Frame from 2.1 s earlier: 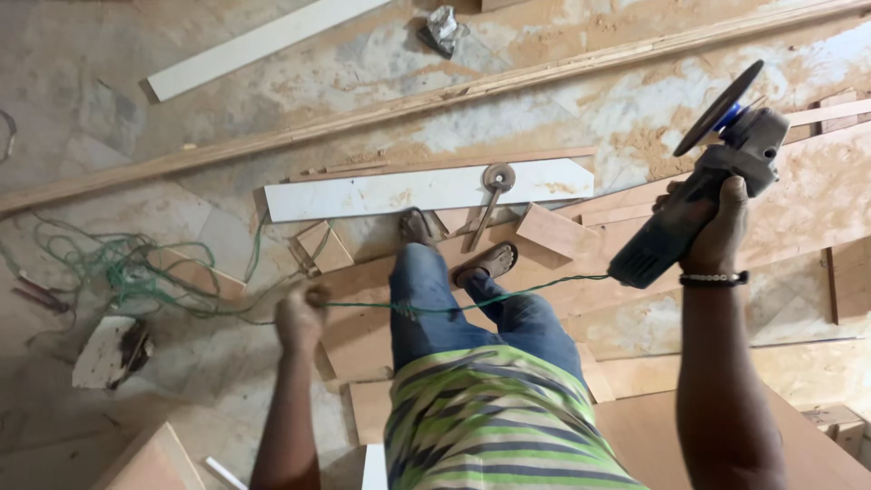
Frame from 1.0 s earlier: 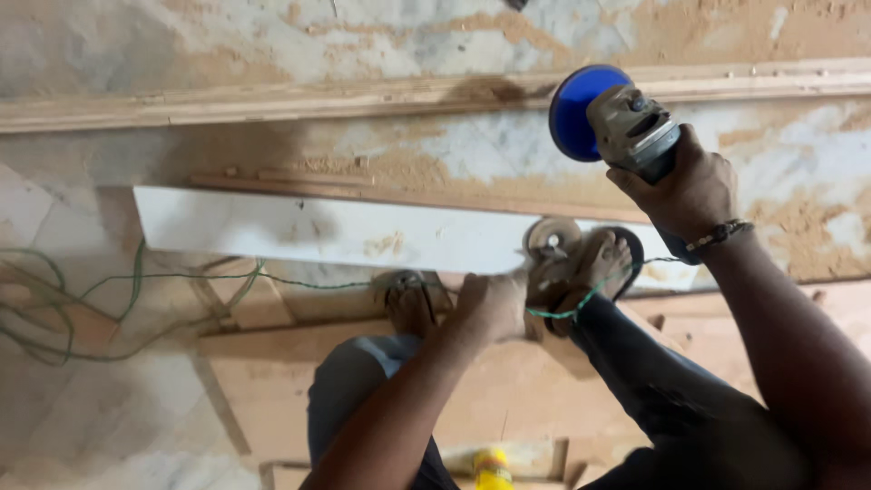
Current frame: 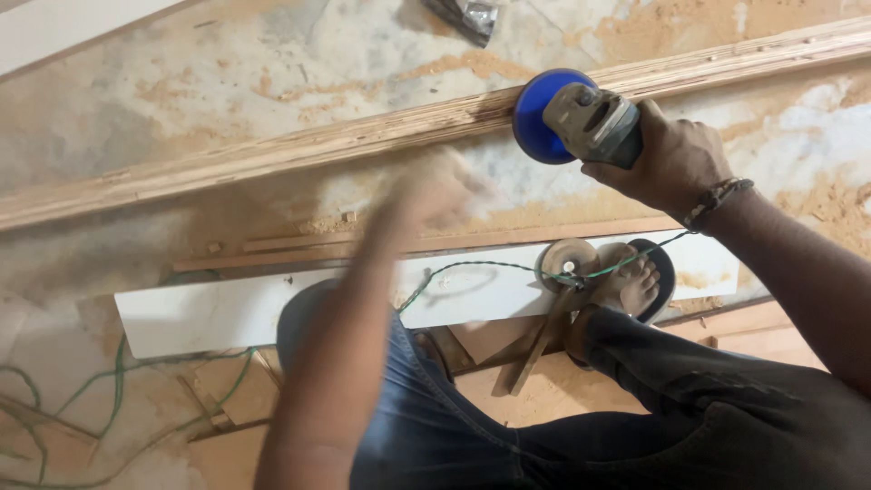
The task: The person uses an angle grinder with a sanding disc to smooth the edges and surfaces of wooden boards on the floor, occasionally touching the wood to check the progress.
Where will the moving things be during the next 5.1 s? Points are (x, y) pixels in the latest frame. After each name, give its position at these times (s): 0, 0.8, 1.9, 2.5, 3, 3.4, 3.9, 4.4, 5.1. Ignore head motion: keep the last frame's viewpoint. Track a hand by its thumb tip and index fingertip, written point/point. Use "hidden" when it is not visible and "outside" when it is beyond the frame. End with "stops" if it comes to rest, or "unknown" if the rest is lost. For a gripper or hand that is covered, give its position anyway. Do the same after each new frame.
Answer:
angle grinder with blue sanding disc: (602, 129) (597, 136) (536, 132) (493, 137) (521, 132) (461, 142) (424, 149) (448, 142) (441, 151)
left hand: (485, 193)/(479, 197) (319, 137)/(278, 136) (286, 134)/(283, 139) (292, 141)/(274, 132) (296, 153)/(270, 133) (284, 158)/(261, 128) (266, 160)/(251, 141) (267, 158)/(253, 142) (178, 163)/(171, 191)
right hand: (591, 174)/(628, 118) (587, 182)/(622, 131) (534, 176)/(564, 119) (499, 183)/(525, 122) (519, 181)/(546, 125) (469, 186)/(495, 129) (436, 190)/(458, 133) (452, 187)/(472, 132) (449, 198)/(465, 133)

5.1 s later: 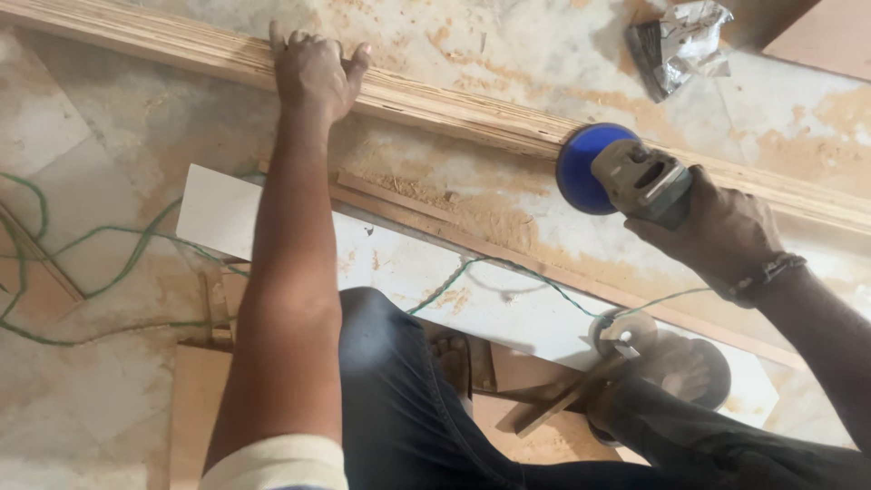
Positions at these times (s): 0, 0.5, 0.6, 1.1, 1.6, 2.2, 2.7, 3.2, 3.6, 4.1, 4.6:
angle grinder with blue sanding disc: (645, 184) (586, 158) (596, 166) (568, 142) (546, 136) (820, 261) outside outside (797, 123) (750, 205) (698, 247)
left hand: (363, 51)/(332, 72) (355, 50)/(331, 64) (352, 49)/(330, 72) (347, 52)/(329, 70) (349, 52)/(331, 66) (400, 30)/(380, 35) (448, 35)/(426, 43) (435, 18)/outside (566, 223)/(536, 195) (689, 328)/(675, 267) (672, 368)/(664, 318)
right hand: (629, 232)/(676, 179) (584, 202)/(619, 154) (590, 213)/(628, 156) (560, 191)/(598, 140) (543, 182)/(578, 129) (779, 284)/(832, 266) outside outside outside/(827, 72) (790, 211)/(749, 186) (724, 252)/(690, 229)

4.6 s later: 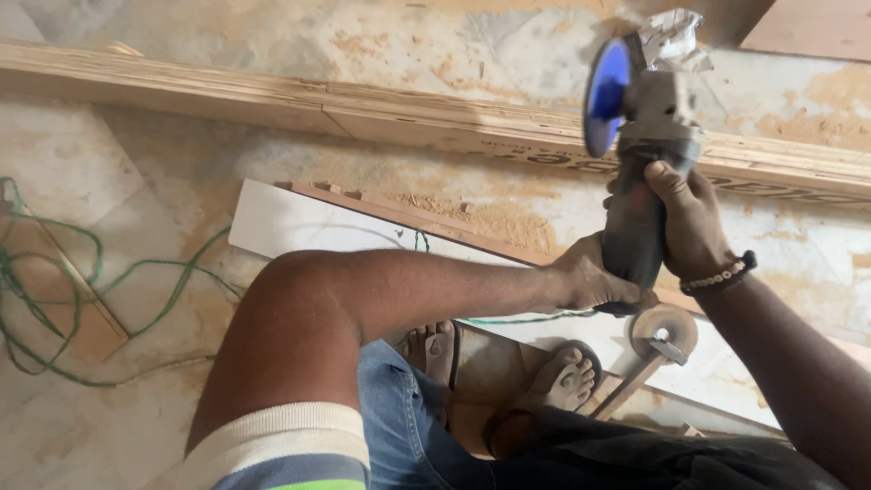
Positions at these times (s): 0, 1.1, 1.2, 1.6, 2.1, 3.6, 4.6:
angle grinder with blue sanding disc: (644, 177) (616, 185) (605, 199) (620, 204) (606, 218) (566, 221) (578, 220)
left hand: (652, 304)/(642, 264) (588, 190)/(623, 214) (576, 188)/(620, 220) (589, 190)/(633, 217) (561, 193)/(621, 219) (527, 199)/(597, 233) (537, 197)/(607, 237)
right hand: (658, 168)/(633, 163) (622, 187)/(598, 199) (612, 197)/(594, 208) (605, 240)/(594, 211) (585, 259)/(586, 235) (548, 238)/(554, 217) (558, 233)/(567, 213)

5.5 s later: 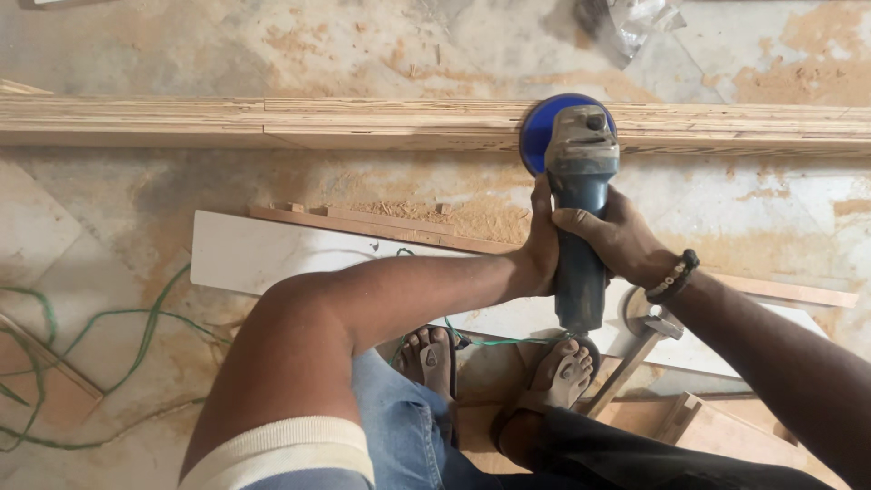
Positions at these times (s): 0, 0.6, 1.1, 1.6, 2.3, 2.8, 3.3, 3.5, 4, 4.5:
angle grinder with blue sanding disc: (578, 197) (465, 201) (528, 200) (413, 200) (493, 189) (452, 185) (549, 200) (501, 197) (401, 188) (506, 188)
left hand: (533, 177)/(614, 215) (425, 185)/(511, 211) (483, 181)/(566, 218) (363, 191)/(460, 210) (452, 173)/(532, 199) (415, 170)/(502, 202) (503, 176)/(585, 217) (457, 175)/(542, 212) (360, 175)/(452, 202) (465, 163)/(549, 196)
right hand: (561, 216)/(564, 191) (449, 222)/(461, 193) (507, 217)/(519, 194) (393, 216)/(408, 192) (469, 204)/(479, 186) (435, 203)/(447, 178) (531, 211)/(540, 197) (480, 211)/(488, 192) (386, 210)/(395, 188) (489, 199)/(501, 181)

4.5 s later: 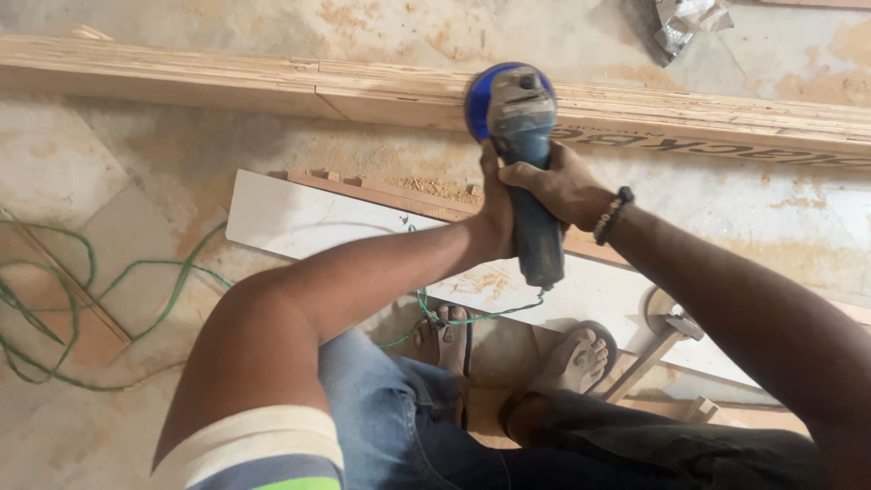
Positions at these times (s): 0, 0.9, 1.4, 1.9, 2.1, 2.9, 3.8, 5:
angle grinder with blue sanding disc: (524, 163) (584, 163) (508, 151) (607, 168) (589, 167) (352, 168) (604, 121) (768, 31)
left hand: (484, 137)/(567, 174) (545, 133)/(621, 181) (463, 128)/(552, 163) (563, 138)/(642, 182) (546, 138)/(624, 184) (299, 169)/(400, 177) (563, 95)/(626, 130) (749, 166)/(683, 121)
right hand: (506, 172)/(519, 157) (568, 169)/(580, 161) (490, 163)/(507, 145) (591, 173)/(596, 161) (572, 174)/(580, 167) (329, 184)/(338, 168) (588, 148)/(588, 139) outside

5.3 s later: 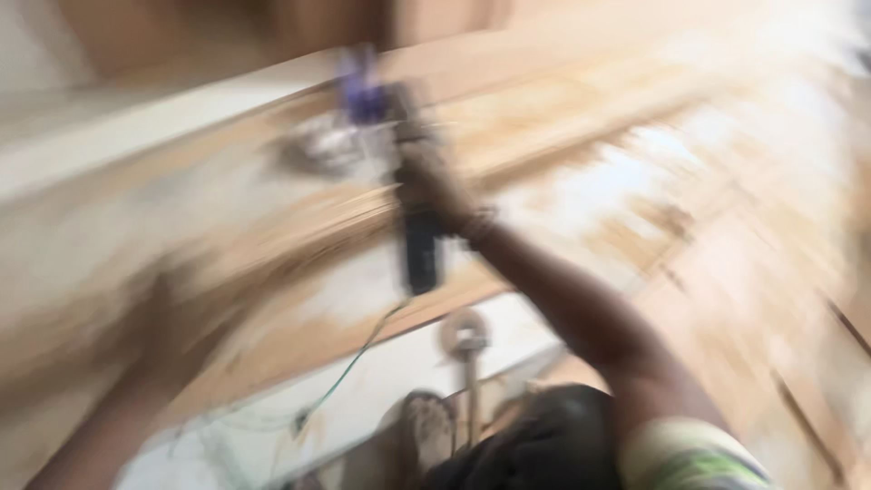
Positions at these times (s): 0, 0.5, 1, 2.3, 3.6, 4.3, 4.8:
angle grinder with blue sanding disc: (408, 177) (534, 190) (532, 181) (473, 186) (458, 189) (455, 188) hidden
left hand: (265, 301)/(221, 249) (190, 291)/(133, 252) (298, 272)/(278, 217) (266, 238)/(227, 199) (246, 245)/(199, 184) (235, 242)/(185, 181) (199, 278)/(166, 244)
right hand: (390, 180)/(392, 164) (515, 192)/(524, 187) (516, 201)/(528, 177) (459, 207)/(473, 181) (446, 213)/(456, 187) (439, 214)/(445, 182) unknown

